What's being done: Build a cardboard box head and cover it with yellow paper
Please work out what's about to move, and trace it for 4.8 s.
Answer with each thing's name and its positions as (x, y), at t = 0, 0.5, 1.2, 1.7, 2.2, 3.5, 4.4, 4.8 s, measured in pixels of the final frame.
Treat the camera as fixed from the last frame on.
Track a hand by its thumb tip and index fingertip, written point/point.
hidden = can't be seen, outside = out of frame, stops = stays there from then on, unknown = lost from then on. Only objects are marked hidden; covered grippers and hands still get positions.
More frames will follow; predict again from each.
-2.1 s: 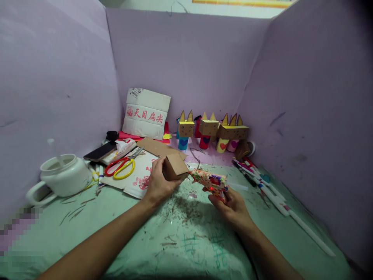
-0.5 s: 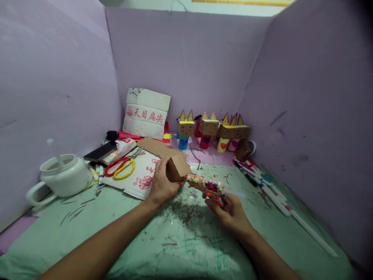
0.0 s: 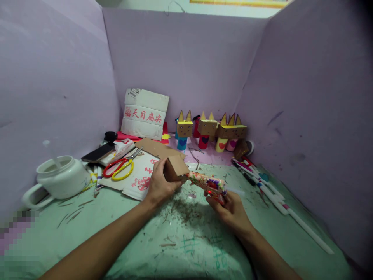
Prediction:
small brown cardboard box: (176, 169) (176, 169) (188, 184) (188, 181) stops
colorful patterned hot glue gun: (208, 184) (210, 183) (202, 165) (204, 170) stops
left hand: (183, 180)/(170, 159) (181, 180)/(169, 159) (189, 196)/(186, 169) (188, 197)/(182, 164) (186, 192)/(189, 176) (182, 190)/(189, 175) stops
right hand: (205, 197)/(206, 198) (209, 195)/(209, 197) (205, 171)/(207, 177) (191, 197)/(190, 176) (190, 192)/(189, 181) (190, 192)/(190, 183) stops

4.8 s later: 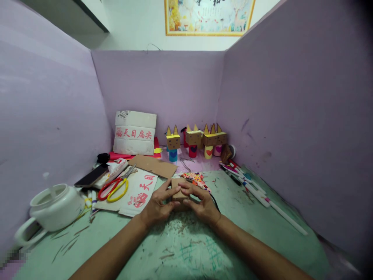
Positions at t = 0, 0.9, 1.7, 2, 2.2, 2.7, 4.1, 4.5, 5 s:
small brown cardboard box: (180, 191) (178, 192) (183, 186) (185, 186) (185, 188) (183, 192) (168, 188) (167, 187) (166, 186)
colorful patterned hot glue gun: (195, 179) (195, 179) (195, 179) (195, 179) (195, 179) (195, 179) (204, 167) (195, 180) (189, 190)
left hand: (175, 202)/(181, 187) (178, 205)/(183, 186) (179, 195)/(179, 181) (181, 193)/(180, 179) (182, 193)/(182, 179) (180, 189)/(180, 180) (167, 186)/(166, 176) (165, 184)/(163, 173) (169, 185)/(167, 175)
right hand: (183, 201)/(181, 195) (185, 200)/(182, 192) (184, 191)/(181, 181) (187, 190)/(184, 179) (186, 192)/(184, 181) (183, 186)/(179, 179) (205, 173)/(195, 182) (192, 190)/(189, 189) (193, 198)/(185, 182)

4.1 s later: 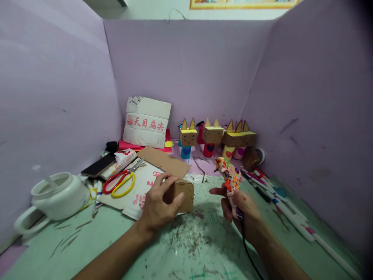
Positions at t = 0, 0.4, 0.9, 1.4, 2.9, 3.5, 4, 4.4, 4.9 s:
small brown cardboard box: (181, 196) (179, 194) (178, 193) (179, 193) (179, 190) stops
colorful patterned hot glue gun: (230, 177) (216, 192) (207, 203) (211, 199) (213, 196) (212, 199) (213, 196) (214, 196) (214, 193)
right hand: (233, 186)/(215, 192) (213, 207)/(206, 201) (211, 213)/(203, 192) (212, 211)/(206, 191) (213, 207)/(205, 197) (212, 209)/(203, 198) (214, 207)/(206, 204) (214, 208)/(208, 208) (214, 205)/(210, 206)

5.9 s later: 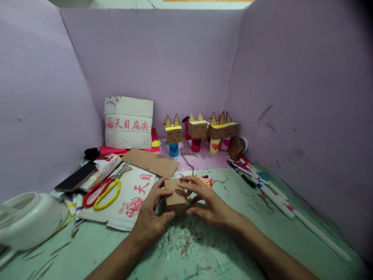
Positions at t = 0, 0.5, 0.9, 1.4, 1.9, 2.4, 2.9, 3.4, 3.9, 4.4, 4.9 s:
small brown cardboard box: (175, 197) (176, 198) (177, 198) (177, 196) (179, 196) (185, 193) (182, 204) (183, 203) (183, 199) (176, 201) (175, 199)
left hand: (172, 211)/(170, 196) (168, 212)/(174, 200) (168, 209)/(173, 197) (167, 209)/(172, 196) (163, 211)/(182, 209) (168, 218)/(159, 179) (169, 220)/(172, 183) (178, 221)/(171, 182) (181, 215)/(171, 181) (178, 208)/(168, 178) (179, 205)/(168, 181)
right hand: (186, 213)/(177, 188) (184, 213)/(174, 197) (184, 212)/(178, 199) (184, 212)/(176, 196) (192, 209)/(184, 170) (179, 218)/(189, 166) (183, 218)/(185, 177) (180, 228)/(185, 177) (179, 223)/(184, 174) (182, 222)/(179, 179) (180, 220)/(175, 186)

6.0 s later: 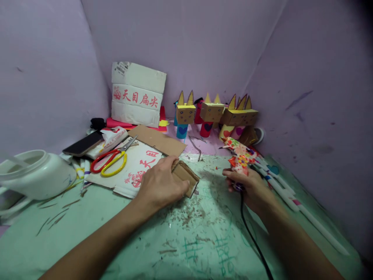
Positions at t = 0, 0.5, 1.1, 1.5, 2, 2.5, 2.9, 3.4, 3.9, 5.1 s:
colorful patterned hot glue gun: (239, 157) (238, 192) (229, 212) (226, 213) (226, 214) (228, 210) (230, 206) (231, 202) (236, 192) (236, 181)
left hand: (183, 181)/(179, 161) (190, 182)/(182, 163) (189, 185)/(182, 165) (190, 185)/(183, 165) (191, 186)/(183, 166) (191, 186)/(184, 167) (191, 186)/(183, 168) (190, 187)/(183, 168) (188, 182)/(179, 161) (188, 203)/(180, 157)
right hand: (222, 172)/(225, 174) (235, 208)/(236, 214) (230, 233)/(223, 224) (229, 231)/(222, 224) (230, 231)/(223, 224) (228, 229)/(226, 233) (228, 226)/(223, 222) (228, 222)/(223, 212) (236, 203)/(230, 202) (184, 206)/(186, 166)

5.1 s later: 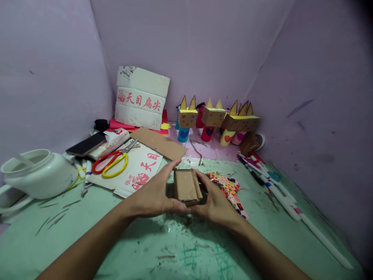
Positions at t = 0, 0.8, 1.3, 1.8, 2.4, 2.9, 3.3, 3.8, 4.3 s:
small brown cardboard box: (188, 187) (197, 176) (198, 173) (189, 179) (192, 173) (197, 182) (199, 180) (200, 181) (182, 180)
left hand: (189, 207)/(182, 160) (191, 204)/(180, 157) (195, 201)/(186, 162) (186, 191)/(182, 163) (185, 186)/(181, 158) (176, 168)/(176, 157) (173, 165)/(170, 156) (175, 167)/(171, 157) (185, 184)/(178, 158)
right hand: (184, 210)/(187, 169) (198, 195)/(208, 162) (196, 192)/(217, 162) (198, 194)/(200, 170) (211, 184)/(210, 169) (202, 182)/(194, 169) (204, 179)/(198, 170) (205, 176)/(197, 170) (191, 177)/(190, 150)

